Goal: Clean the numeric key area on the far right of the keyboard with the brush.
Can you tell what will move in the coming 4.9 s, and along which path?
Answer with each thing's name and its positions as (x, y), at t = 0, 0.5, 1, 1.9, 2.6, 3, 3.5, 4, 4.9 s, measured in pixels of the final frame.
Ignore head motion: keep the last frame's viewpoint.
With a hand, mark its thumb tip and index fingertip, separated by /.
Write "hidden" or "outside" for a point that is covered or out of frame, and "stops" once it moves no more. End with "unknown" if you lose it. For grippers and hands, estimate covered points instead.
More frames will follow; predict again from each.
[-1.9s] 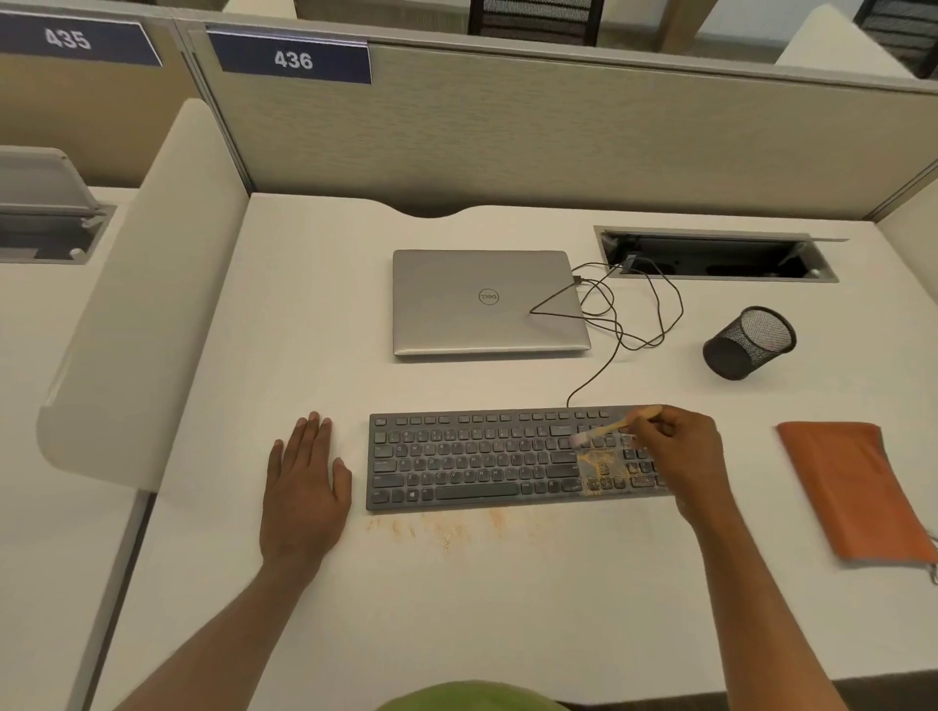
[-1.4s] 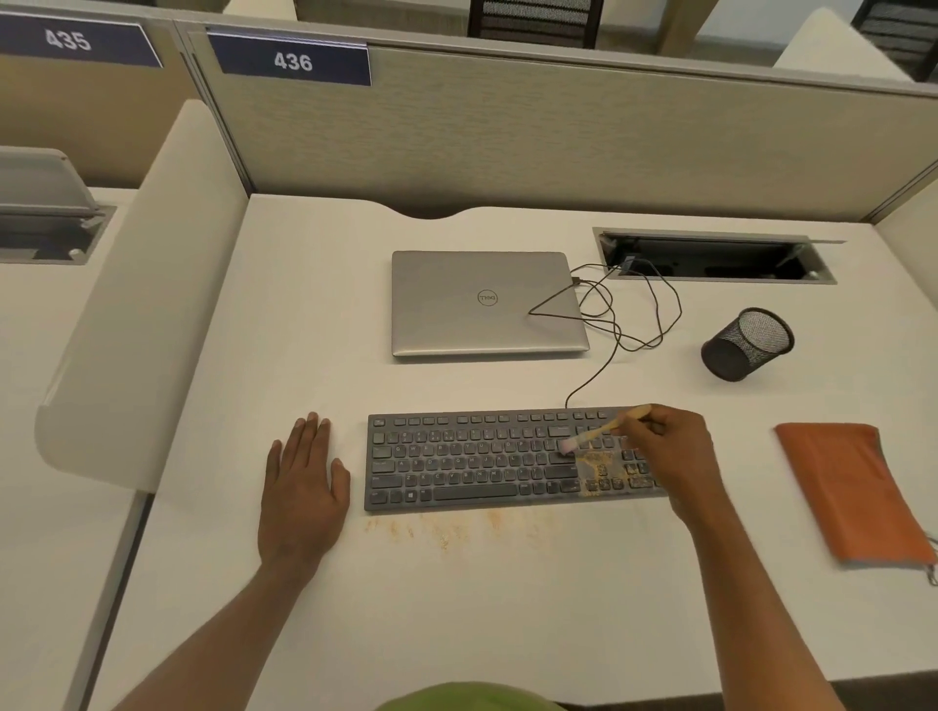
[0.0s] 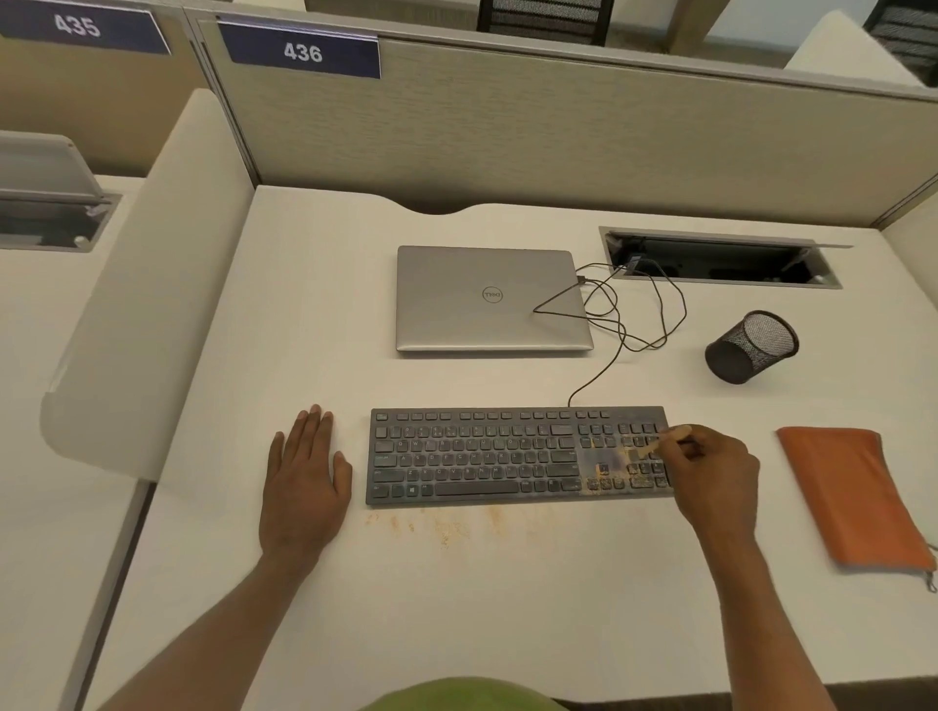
small wooden-handled brush: (646, 447) (655, 452) (659, 453) (616, 435) (623, 441) (620, 438) (611, 419) (608, 415) (661, 416)
right hand: (669, 438)/(660, 446) (678, 446)/(666, 448) (681, 447)/(670, 454) (632, 427)/(624, 434) (645, 427)/(633, 441) (640, 431)/(628, 440) (630, 417)/(617, 417) (627, 406)/(615, 409) (677, 405)/(666, 412)

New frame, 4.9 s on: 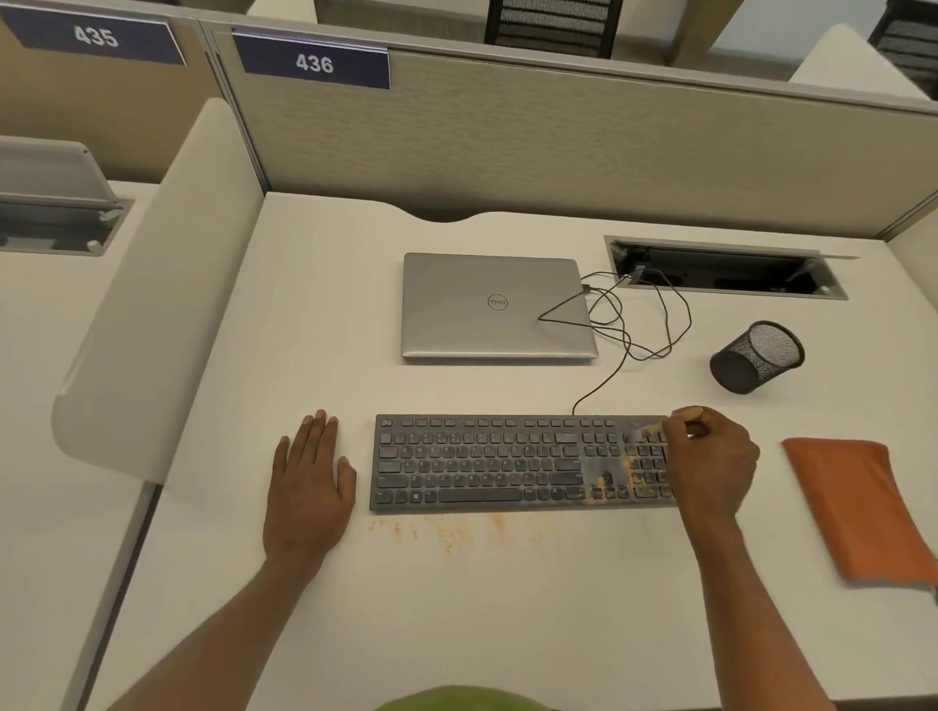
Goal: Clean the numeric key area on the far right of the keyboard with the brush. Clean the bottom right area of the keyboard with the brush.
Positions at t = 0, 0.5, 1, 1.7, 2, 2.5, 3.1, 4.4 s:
small wooden-handled brush: (665, 425) (666, 436) (661, 437) (644, 429) (644, 448) (631, 451) stops
right hand: (682, 414)/(671, 422) (679, 426)/(668, 436) (675, 428)/(662, 437) (658, 422)/(643, 427) (659, 439)/(648, 456) (642, 438)/(634, 449) (648, 436)/(636, 445) (640, 450)/(629, 449)

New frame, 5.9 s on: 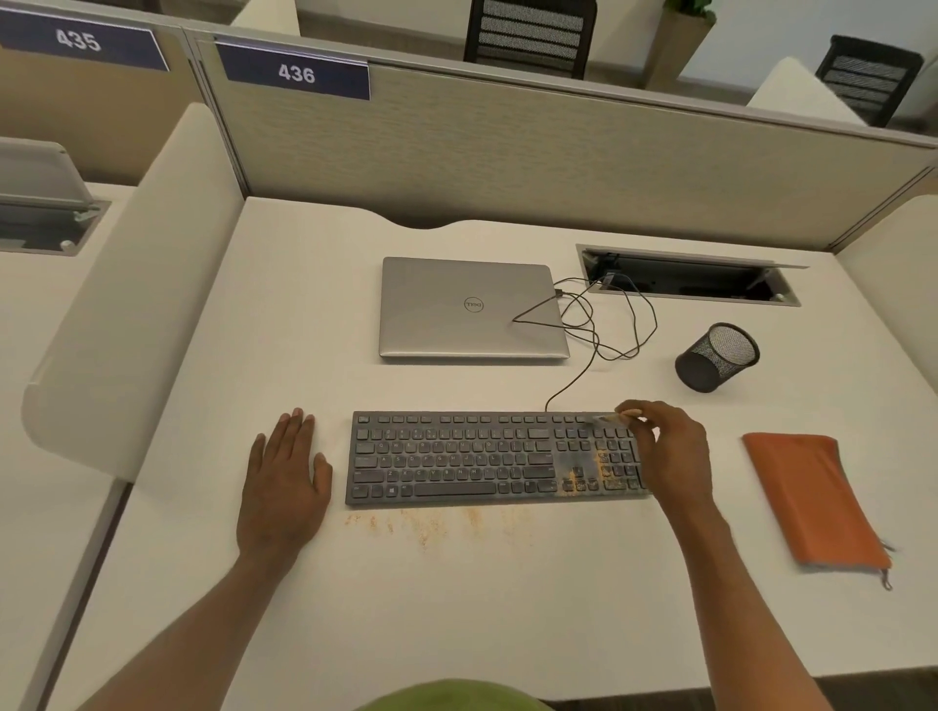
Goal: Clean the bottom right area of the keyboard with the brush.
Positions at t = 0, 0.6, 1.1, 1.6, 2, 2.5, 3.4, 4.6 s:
small wooden-handled brush: (614, 418) (611, 422) (584, 420) (627, 426) (632, 433) (630, 439) (630, 423) (612, 447)
right hand: (634, 417)/(619, 415) (628, 421)/(616, 419) (593, 419)/(585, 422) (645, 422)/(632, 426) (644, 427)/(633, 437) (648, 433)/(635, 441) (651, 417)/(641, 417) (624, 447)/(614, 443)

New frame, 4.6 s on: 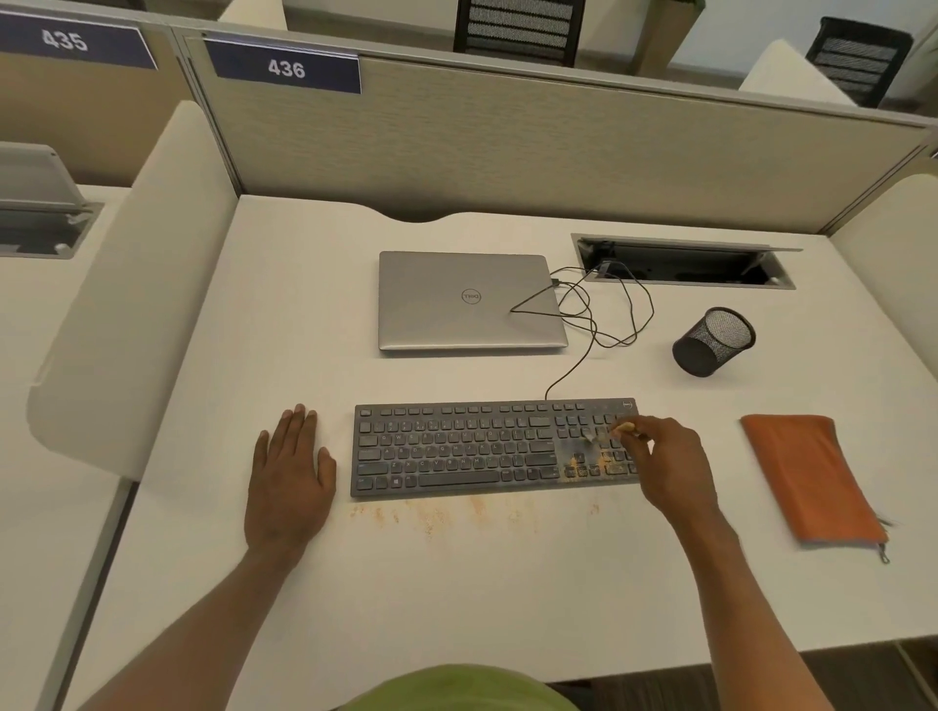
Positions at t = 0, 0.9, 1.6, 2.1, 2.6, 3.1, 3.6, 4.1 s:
small wooden-handled brush: (613, 432) (605, 423) (604, 419) (600, 424) (623, 413) stops
right hand: (624, 431)/(614, 428) (618, 421)/(603, 424) (619, 416)/(605, 419) (610, 422)/(599, 424) (638, 412)/(626, 414) (638, 410)/(625, 413) (635, 404)/(623, 409) (637, 401)/(627, 411)

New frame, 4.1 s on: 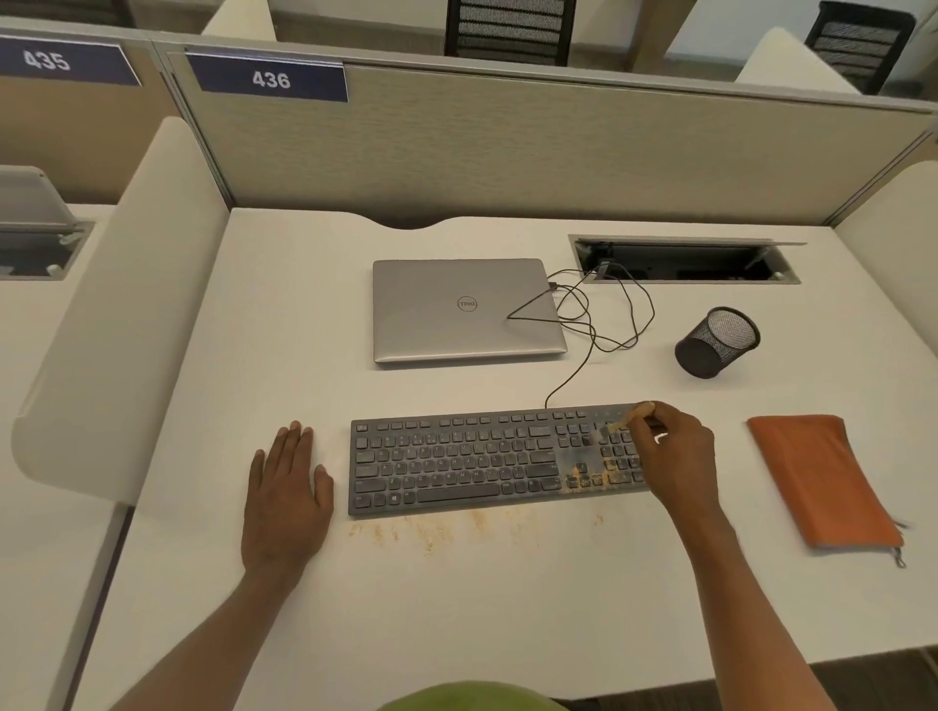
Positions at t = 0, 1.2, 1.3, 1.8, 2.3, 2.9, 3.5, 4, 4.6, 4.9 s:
small wooden-handled brush: (623, 421) (628, 429) (630, 431) (630, 430) (628, 430) (629, 447) (645, 437) (637, 451) (657, 431) (638, 428)
right hand: (638, 409)/(628, 420) (642, 419)/(633, 425) (641, 423)/(633, 429) (648, 423)/(637, 426) (646, 422)/(633, 427) (646, 436)/(634, 441) (665, 432)/(651, 433) (651, 456)/(639, 445) (674, 432)/(666, 426) (652, 430)/(639, 424)

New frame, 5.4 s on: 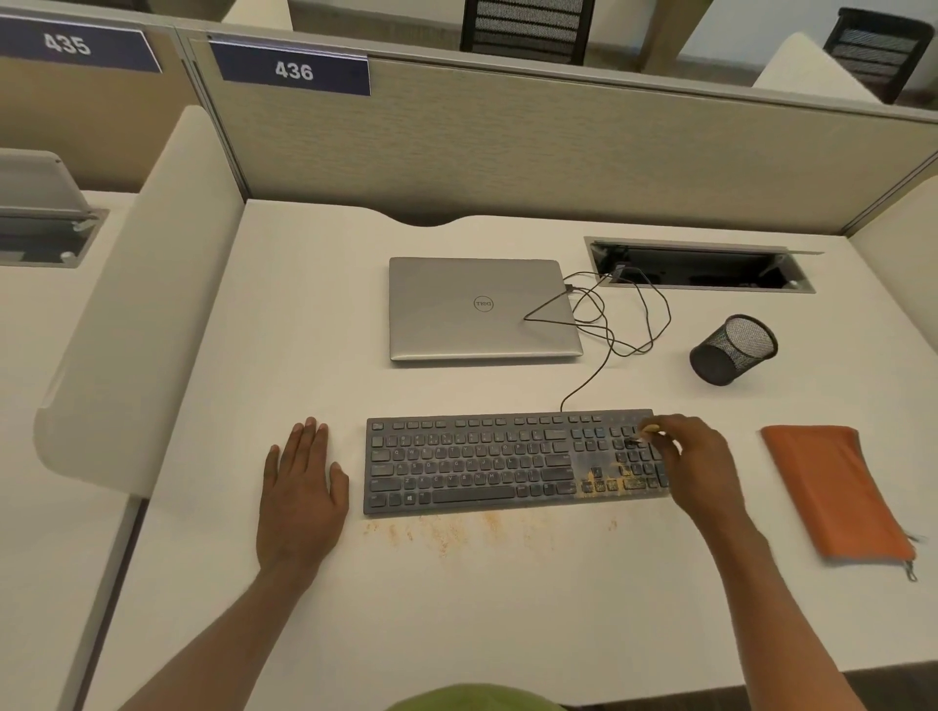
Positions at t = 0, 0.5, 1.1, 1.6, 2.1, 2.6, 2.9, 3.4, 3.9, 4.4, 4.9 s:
small wooden-handled brush: (642, 434) (632, 426) (650, 457) (657, 467) (646, 462) (648, 495) (629, 496) (617, 482) (622, 478) (622, 491) (607, 517)
right hand: (657, 435)/(644, 429) (648, 432)/(635, 421) (668, 465)/(653, 450) (682, 482)/(668, 463) (668, 478)/(652, 459) (671, 514)/(658, 491) (651, 516)/(635, 494) (635, 500)/(620, 478) (642, 498)/(626, 473) (641, 509)/(626, 486) (619, 528)/(605, 510)

